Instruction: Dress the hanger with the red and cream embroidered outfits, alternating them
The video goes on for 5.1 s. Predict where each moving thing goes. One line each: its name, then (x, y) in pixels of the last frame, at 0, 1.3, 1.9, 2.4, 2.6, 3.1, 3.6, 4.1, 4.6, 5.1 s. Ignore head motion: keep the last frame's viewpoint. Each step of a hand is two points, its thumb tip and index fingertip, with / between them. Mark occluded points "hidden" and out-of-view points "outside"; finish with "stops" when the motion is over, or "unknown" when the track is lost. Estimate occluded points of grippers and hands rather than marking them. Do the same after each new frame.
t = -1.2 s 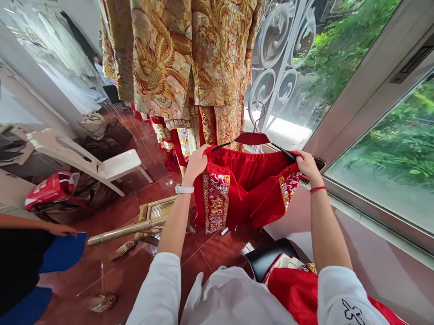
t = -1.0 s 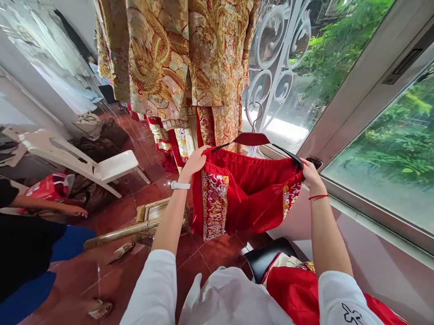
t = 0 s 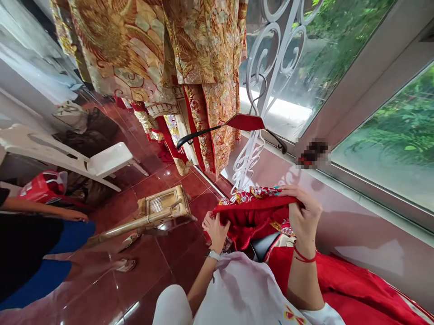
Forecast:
red embroidered skirt: (252, 217) (241, 194) (244, 179) (245, 192) (250, 195) (260, 191) (259, 181) (246, 180) (241, 174) (239, 171)
left hand: (224, 221)/(219, 213) (186, 165)/(195, 161) (200, 141)/(204, 138) (218, 137)/(225, 131) (218, 137)/(224, 132) (220, 139)/(224, 132) (224, 139)/(226, 133) (219, 140)/(223, 132) (219, 144)/(224, 126) (221, 180)/(221, 167)

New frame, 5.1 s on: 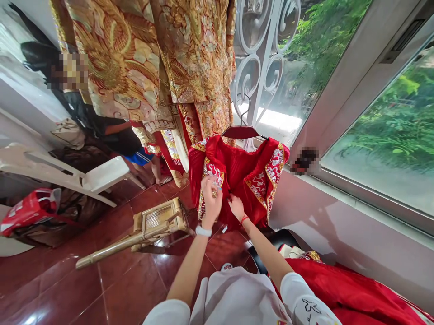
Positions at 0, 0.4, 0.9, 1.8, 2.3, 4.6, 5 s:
left hand: (217, 191)/(217, 178) (231, 223)/(233, 217) (223, 196)/(230, 187) (232, 203)/(237, 203) (234, 230)/(237, 222) (188, 153)/(192, 156) (183, 147)/(182, 151)
right hand: (230, 200)/(227, 197) (237, 218)/(233, 221) (232, 229)/(228, 225) (234, 232)/(228, 225) (235, 232)/(237, 226) (279, 160)/(281, 139) (298, 159)/(290, 140)

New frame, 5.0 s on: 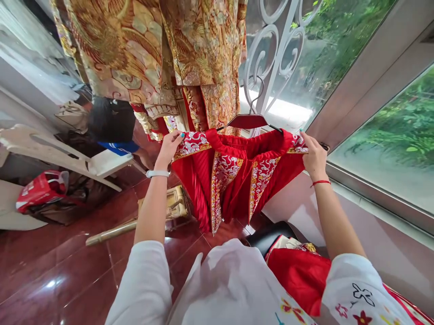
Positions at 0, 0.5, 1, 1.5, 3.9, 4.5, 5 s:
left hand: (186, 134)/(185, 138) (182, 138)/(177, 132) (192, 143)/(189, 139) unknown
right hand: (306, 152)/(300, 131) (299, 162)/(292, 143) (297, 168)/(306, 148) (242, 170)/(243, 177) (234, 152)/(244, 158) (242, 163)/(244, 171) (239, 163)/(248, 169)

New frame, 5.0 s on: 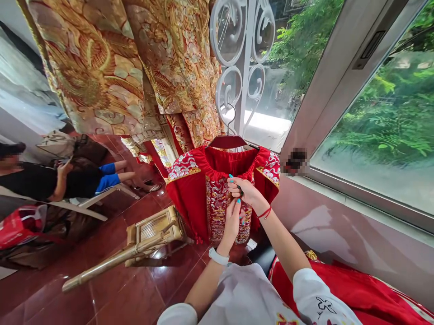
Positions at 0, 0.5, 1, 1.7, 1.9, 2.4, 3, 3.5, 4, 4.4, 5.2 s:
left hand: (243, 201)/(241, 207) (229, 210)/(231, 225) (234, 210)/(225, 224) (234, 204)/(234, 225) (225, 197)/(230, 208) (223, 185)/(230, 181) (187, 174)/(189, 166) (108, 194)/(88, 187) (198, 201)/(198, 190) (240, 178)/(240, 180) (233, 173)/(237, 176)

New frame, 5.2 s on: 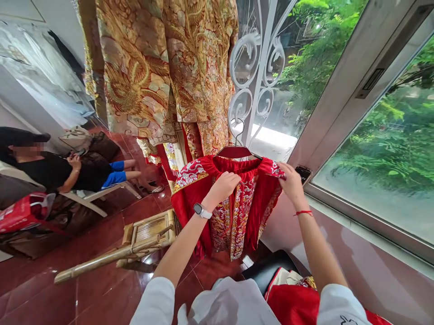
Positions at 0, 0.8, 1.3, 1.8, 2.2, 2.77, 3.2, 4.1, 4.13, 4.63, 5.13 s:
red embroidered skirt: (231, 200) (230, 195) (225, 192) (227, 194) stops
left hand: (236, 180)/(240, 184) (236, 179)/(240, 181) (236, 180)/(243, 171) (226, 178)/(233, 171) (227, 180)/(232, 178) (222, 185)/(219, 190) (208, 180)/(206, 183) (227, 177)/(233, 174) (227, 177)/(232, 174) (215, 175)/(220, 177) (223, 180)/(221, 182)
right hand: (279, 176)/(274, 160) (247, 178)/(247, 177) (248, 169)/(251, 167) (247, 176)/(246, 172) (245, 178)/(240, 173) (248, 175)/(243, 167) (255, 179)/(251, 180) (230, 176)/(226, 181) (231, 176)/(227, 180) (253, 167)/(248, 171) (253, 174)/(254, 182)

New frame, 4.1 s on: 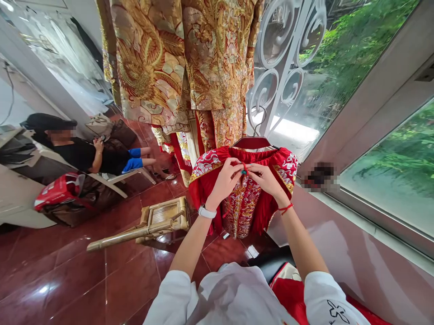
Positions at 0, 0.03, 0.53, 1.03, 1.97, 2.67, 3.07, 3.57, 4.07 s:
red embroidered skirt: (242, 188) (243, 188) (244, 188) (243, 191) (243, 190) (245, 189) (241, 187) (248, 186) (250, 184)
left hand: (241, 172)/(248, 169) (241, 172)/(247, 169) (228, 169)/(233, 171) (237, 175)/(235, 176) (216, 156)/(217, 160) (202, 150)/(199, 157) (215, 147)/(219, 147) (226, 154)/(226, 149) (227, 152)/(227, 149)
right hand: (245, 171)/(240, 175) (246, 171)/(241, 175) (270, 163)/(264, 167) (271, 171)/(271, 179) (292, 166)/(287, 147) (292, 172)/(284, 154) (286, 158)/(284, 152) (294, 143)/(292, 145) (293, 147)/(289, 147)

